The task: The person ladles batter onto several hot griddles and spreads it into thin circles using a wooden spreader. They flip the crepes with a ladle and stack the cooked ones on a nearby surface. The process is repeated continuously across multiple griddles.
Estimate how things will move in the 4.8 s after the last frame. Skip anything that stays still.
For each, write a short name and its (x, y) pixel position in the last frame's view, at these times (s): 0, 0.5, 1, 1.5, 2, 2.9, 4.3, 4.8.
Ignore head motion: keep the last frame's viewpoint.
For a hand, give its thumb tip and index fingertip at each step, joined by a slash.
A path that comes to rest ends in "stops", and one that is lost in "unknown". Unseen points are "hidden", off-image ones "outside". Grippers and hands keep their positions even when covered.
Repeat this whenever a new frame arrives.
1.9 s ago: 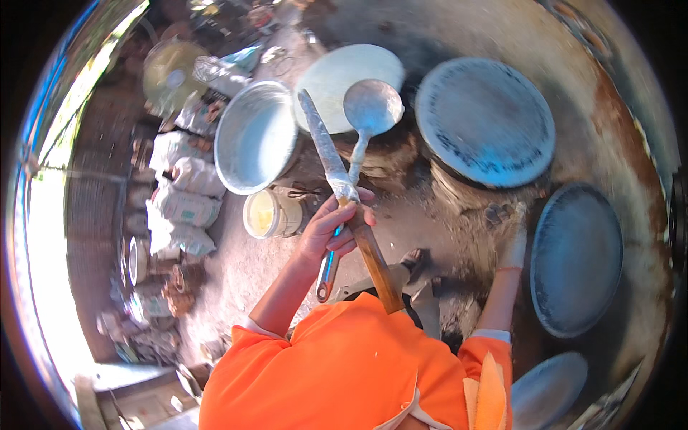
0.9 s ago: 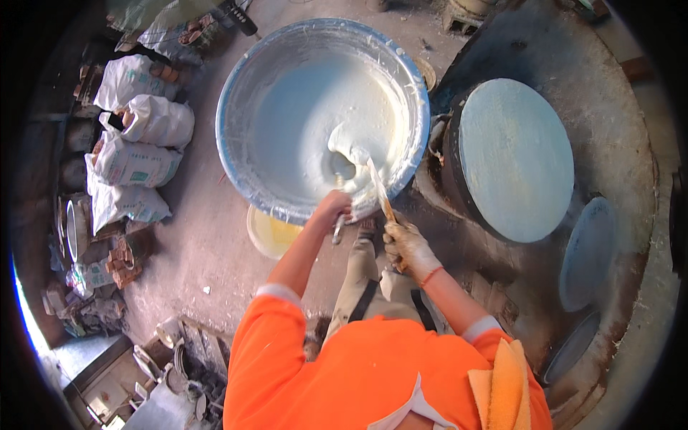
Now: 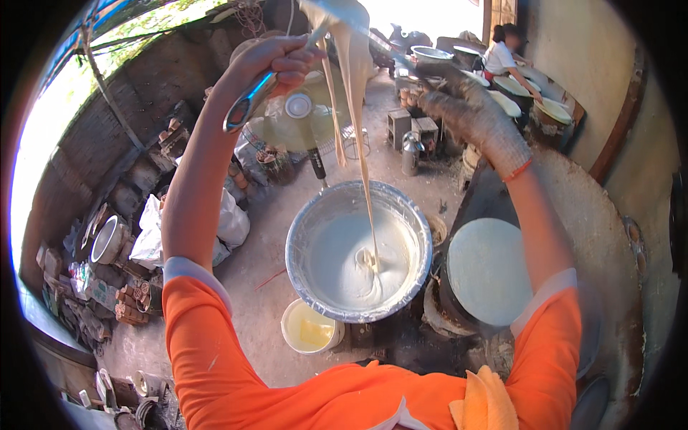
metal ladle with blue-trimmed handle: (312, 43) (342, 248) (323, 231) (535, 371) hidden hidden hidden outside
long flat wooden spreader: (403, 62) (387, 231) (392, 250) (505, 419) hidden hidden hidden hidden
left hand: (304, 40)/(324, 54) (333, 257)/(342, 263) (323, 246)/(334, 253) (519, 372)/(514, 384) unknown
right hand: (425, 112)/(416, 87) (409, 259)/(408, 249) (422, 299)/(421, 291) outside outside unknown

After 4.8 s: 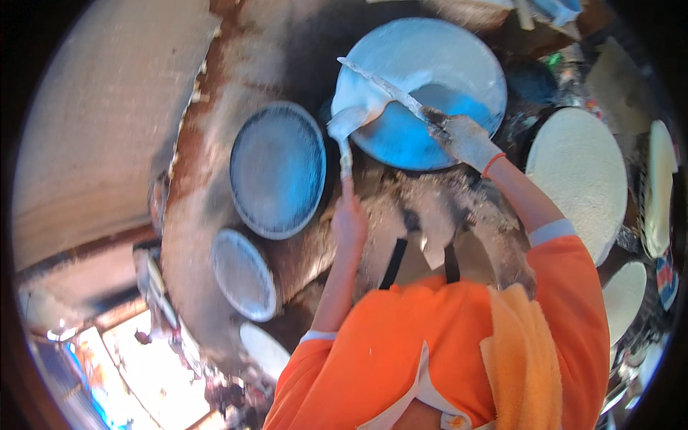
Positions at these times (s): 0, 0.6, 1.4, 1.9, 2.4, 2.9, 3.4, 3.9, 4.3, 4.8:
metal ladle with blue-trimmed handle: (346, 161) (280, 132) (308, 175) (357, 158) (403, 137) (393, 128) (305, 124) (253, 196) (276, 182) (228, 164)
long flat wooden spreader: (403, 99) (367, 174) (461, 153) (442, 171) (475, 148) (465, 152) (556, 125) (356, 152) (336, 185) (292, 178)
left hand: (357, 199)/(345, 175) (295, 179)/(299, 169) (313, 205)/(321, 190) (360, 183)/(366, 170) (409, 157)/(407, 153) (405, 147)/(401, 149) (294, 133)/(300, 142) (256, 211)/(266, 212) (277, 207)/(270, 195) (234, 183)/(229, 175)
right hand: (436, 117)/(427, 116) (380, 206)/(383, 214) (453, 202)/(455, 212) (464, 204)/(460, 206) (465, 186)/(469, 178) (451, 187)/(466, 182) (524, 218)/(538, 190) (363, 195)/(362, 196) (349, 226)/(349, 211) (301, 212)/(309, 199)

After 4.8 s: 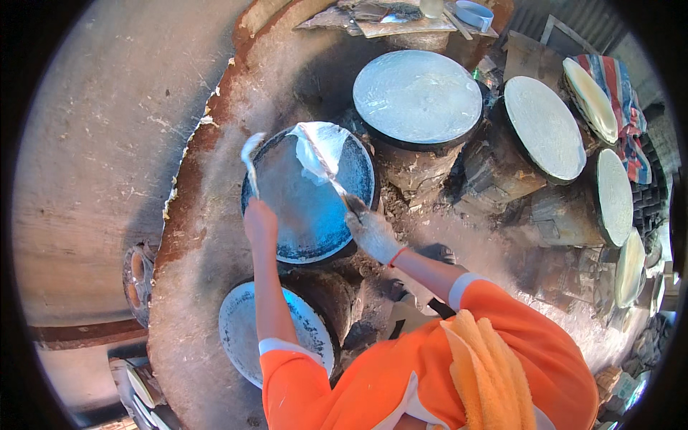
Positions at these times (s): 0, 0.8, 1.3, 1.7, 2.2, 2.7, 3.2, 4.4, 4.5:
metal ladle with blue-trimmed handle: (253, 181) (251, 285) (257, 284) (259, 264) (239, 217) (317, 293) (329, 247) (324, 307) (315, 308)
long flat wooden spreader: (334, 183) (353, 158) (328, 172) (309, 200) (298, 204) (308, 223) (305, 270) (365, 198) (370, 192)
left hand: (259, 203)/(252, 196) (267, 313)/(271, 294) (274, 301)/(278, 285) (272, 273)/(276, 263) (251, 229)/(258, 230) (343, 316)/(321, 312) (365, 317)/(357, 288) (327, 329)/(321, 331) (313, 325)/(309, 328)
right hand: (350, 216)/(352, 205) (366, 189)/(364, 177) (344, 191)/(333, 178) (346, 199)/(333, 190) (343, 197)/(338, 192) (353, 207)/(344, 206) (359, 277)/(356, 278) (400, 211)/(401, 215) (407, 208)/(408, 212)

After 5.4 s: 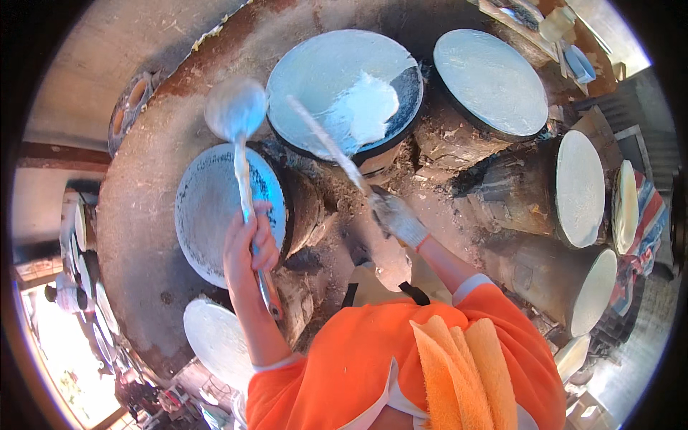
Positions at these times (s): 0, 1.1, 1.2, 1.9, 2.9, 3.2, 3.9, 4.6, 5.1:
metal ladle with blue-trimmed handle: (244, 185) (337, 137) (337, 135) (344, 99) (302, 107) (300, 96) (191, 195) (208, 221) (204, 302)
long flat wooden spreader: (346, 163) (399, 139) (398, 140) (400, 105) (382, 109) (355, 98) (387, 123) (323, 157) (415, 117)
left hand: (250, 214)/(265, 203) (339, 161)/(348, 152) (340, 160)/(348, 150) (354, 112)/(350, 112) (312, 122)/(313, 125) (308, 95)/(314, 102) (188, 203)/(204, 193) (221, 232)/(230, 229) (208, 308)/(216, 299)
right hand: (383, 194)/(376, 197) (433, 159)/(435, 166) (431, 160)/(434, 165) (404, 152)/(403, 144) (388, 148)/(392, 135) (370, 129)/(370, 125) (406, 160)/(406, 157) (357, 194)/(346, 180) (421, 142)/(414, 128)

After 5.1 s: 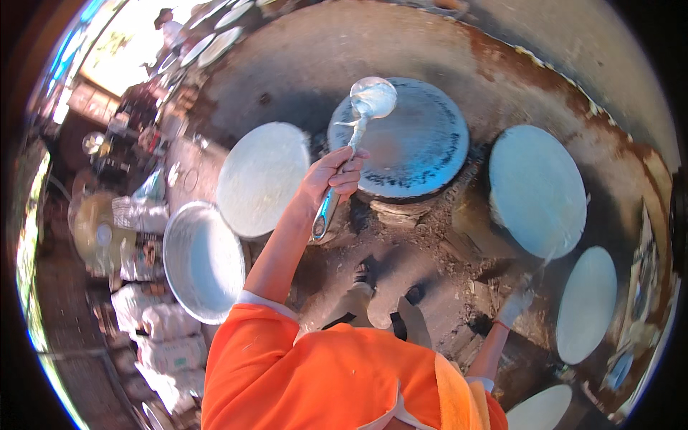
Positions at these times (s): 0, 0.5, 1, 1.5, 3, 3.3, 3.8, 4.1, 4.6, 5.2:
metal ladle with blue-trimmed handle: (354, 142) (194, 257) (236, 267) (145, 265) (402, 136) (425, 130) (363, 77) (316, 100) (300, 111) (338, 108)
long flat wooden spreader: (546, 261) (394, 163) (312, 191) (173, 245) (438, 175) (450, 174) (443, 151) (427, 130) (416, 124) (392, 136)
left hand: (348, 147)/(363, 153) (195, 269)/(204, 266) (238, 269)/(236, 272) (145, 273)/(148, 273) (389, 153)/(389, 153) (408, 145)/(408, 141) (357, 97)/(356, 93) (310, 112)/(322, 112) (297, 132)/(309, 125) (334, 123)/(341, 129)
right hand: (530, 276)/(537, 265) (391, 208)/(406, 197) (320, 254)/(329, 243) (197, 256)/(185, 245) (417, 215)/(423, 204) (424, 212)/(437, 201) (423, 189)/(440, 176) (415, 165)/(424, 153) (422, 160)/(429, 169) (412, 171)/(416, 166)

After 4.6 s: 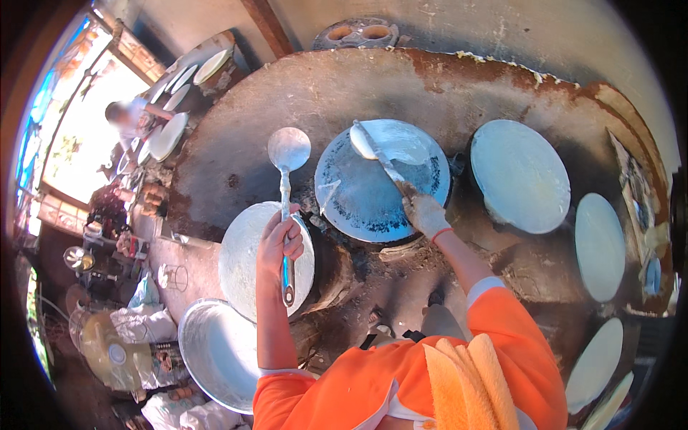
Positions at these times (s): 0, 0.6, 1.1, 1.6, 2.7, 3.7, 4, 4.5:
metal ladle with blue-trimmed handle: (285, 196) (315, 179) (316, 193) (330, 254) (444, 366) (342, 330) outside (398, 292)
long flat wooden spreader: (388, 167) (370, 186) (371, 189) (365, 214) (380, 254) (422, 253) (467, 281) (479, 210)
left hand: (290, 218)/(297, 207) (316, 195)/(324, 198) (317, 225)/(308, 205) (336, 291)/(324, 270) outside/(411, 403) outside outside (390, 320)/(405, 312)
right hand: (406, 198)/(414, 203) (401, 212)/(402, 205) (396, 217)/(394, 210) (400, 230)/(393, 224) (388, 291)/(381, 295) (435, 290)/(435, 287) (462, 306)/(460, 303) (495, 267)/(497, 258)

